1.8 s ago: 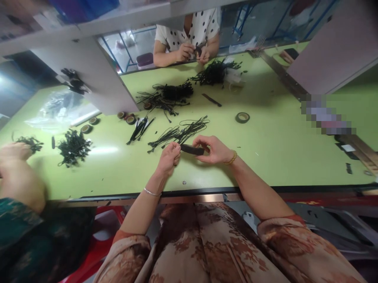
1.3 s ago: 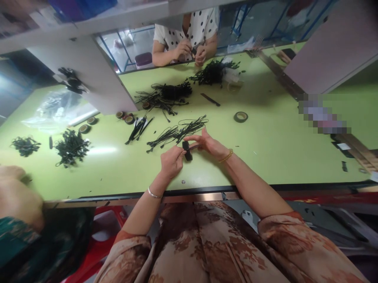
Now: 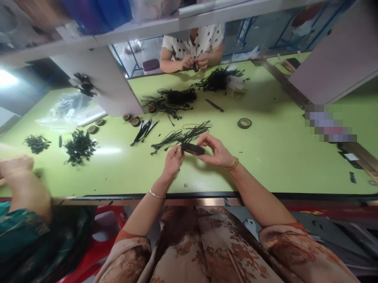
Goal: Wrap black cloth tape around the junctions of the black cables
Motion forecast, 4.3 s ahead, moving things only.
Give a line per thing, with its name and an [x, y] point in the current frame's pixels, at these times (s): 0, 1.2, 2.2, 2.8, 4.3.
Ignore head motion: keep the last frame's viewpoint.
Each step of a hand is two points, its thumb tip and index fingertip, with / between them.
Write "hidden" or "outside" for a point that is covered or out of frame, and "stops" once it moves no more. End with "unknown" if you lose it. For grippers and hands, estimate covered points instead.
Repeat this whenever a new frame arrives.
black cable with connectors: [181, 148] [190, 160] [182, 153] [190, 158] [179, 151]
left hand: [182, 146]/[181, 152] [193, 160]/[191, 163] [184, 146]/[181, 155] [193, 159]/[193, 161] [183, 148]/[179, 152]
right hand: [197, 157]/[199, 147] [195, 141]/[188, 143] [195, 159]/[197, 151] [202, 135]/[193, 138] [191, 159]/[193, 151]

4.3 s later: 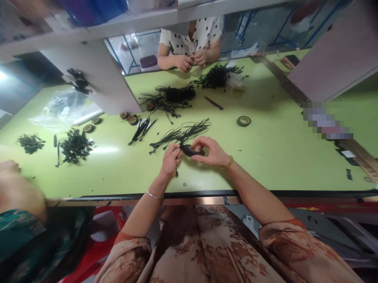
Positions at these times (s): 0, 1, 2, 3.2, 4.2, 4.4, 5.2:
large black cloth tape roll: [193, 151] [196, 146] [194, 154] [202, 160] [197, 154] [195, 151] [198, 148]
black cable with connectors: [179, 150] [195, 157] [182, 148] [192, 152] [187, 153] [186, 153] [195, 158]
left hand: [183, 147]/[179, 151] [195, 159]/[190, 164] [182, 151]/[181, 149] [188, 157]/[189, 155] [189, 155]/[187, 155] [187, 155]/[185, 154] [194, 160]/[191, 162]
right hand: [191, 158]/[193, 150] [194, 143]/[195, 136] [192, 143]/[193, 147] [192, 149]/[202, 149] [196, 141]/[199, 143] [197, 134]/[197, 146] [196, 143]/[198, 137]

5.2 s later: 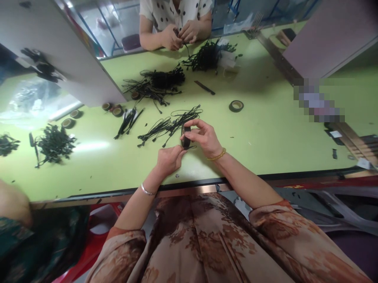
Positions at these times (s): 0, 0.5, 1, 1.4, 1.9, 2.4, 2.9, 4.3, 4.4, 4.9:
large black cloth tape roll: [186, 138] [183, 133] [182, 138] [179, 141] [179, 143] [182, 140] [182, 137] [187, 149] stops
black cable with connectors: [185, 149] [176, 143] [169, 141] [167, 141] [171, 142] [181, 148] [181, 149] [173, 146] stops
left hand: [184, 151]/[181, 153] [177, 145]/[177, 148] [173, 138]/[169, 142] [170, 137]/[165, 143] [172, 141]/[170, 149] [181, 149]/[180, 153] [182, 150]/[179, 154] [180, 148]/[174, 145] [180, 147]/[174, 145] [175, 145]/[173, 144]
right hand: [184, 133]/[186, 126] [187, 137]/[194, 125] [184, 145]/[188, 132] [184, 150]/[181, 139] [179, 134]/[175, 133] [179, 136]/[180, 131] [183, 142]/[184, 128] [183, 149]/[175, 146] [182, 149]/[176, 145] [179, 147]/[176, 145]

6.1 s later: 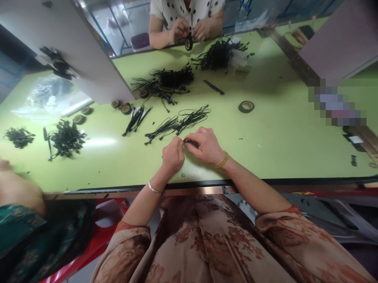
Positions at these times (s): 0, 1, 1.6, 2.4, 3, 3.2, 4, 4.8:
large black cloth tape roll: [193, 143] [206, 130] [216, 130] stops
black cable with connectors: [183, 141] [184, 145] [170, 147] [176, 147] [173, 153] [178, 145] [182, 144] [190, 141]
right hand: [186, 143]/[185, 144] [199, 130]/[198, 133] [183, 139]/[181, 132] [181, 141]/[184, 141] [181, 143]/[180, 143] [187, 134]/[191, 137] [189, 133]/[189, 135] [200, 123]/[195, 125]

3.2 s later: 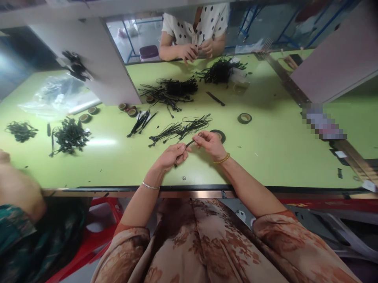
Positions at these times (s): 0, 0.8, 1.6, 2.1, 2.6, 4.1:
black cable with connectors: [187, 146] [190, 145] [198, 142] [196, 143] [139, 121] [132, 122]
left hand: [189, 145]/[190, 152] [191, 148]/[190, 152] [191, 148]/[189, 153] [188, 150]/[187, 156] [140, 129]/[138, 126] [191, 149]/[188, 149]
right hand: [192, 138]/[194, 141] [194, 137]/[193, 139] [205, 128]/[199, 130] [205, 126]/[202, 130] [199, 129]/[196, 132] [195, 133]/[195, 136]

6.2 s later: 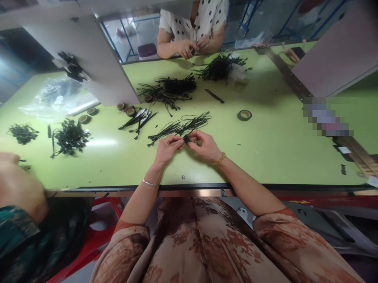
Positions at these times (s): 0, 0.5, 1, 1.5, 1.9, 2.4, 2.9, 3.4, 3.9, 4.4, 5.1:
black cable with connectors: [183, 138] [183, 139] [184, 140] [185, 139] [188, 138] [187, 139] [190, 138] [191, 145] [196, 149] [192, 148] [180, 142]
left hand: [186, 142]/[183, 140] [185, 141]/[182, 142] [185, 142]/[181, 145] [186, 143]/[181, 147] [183, 141]/[180, 142] [185, 143]/[185, 142] [182, 142]/[184, 144] [188, 146]/[190, 148] [193, 151]/[193, 153] [188, 149]/[189, 149] [179, 144]/[177, 147]
right hand: [188, 144]/[187, 139] [188, 144]/[187, 140] [186, 147]/[183, 138] [186, 145]/[183, 140] [186, 143]/[183, 139] [188, 143]/[185, 136] [190, 139]/[184, 132] [200, 130]/[199, 126] [204, 127]/[201, 127] [200, 139]/[198, 127] [192, 151]/[192, 145]

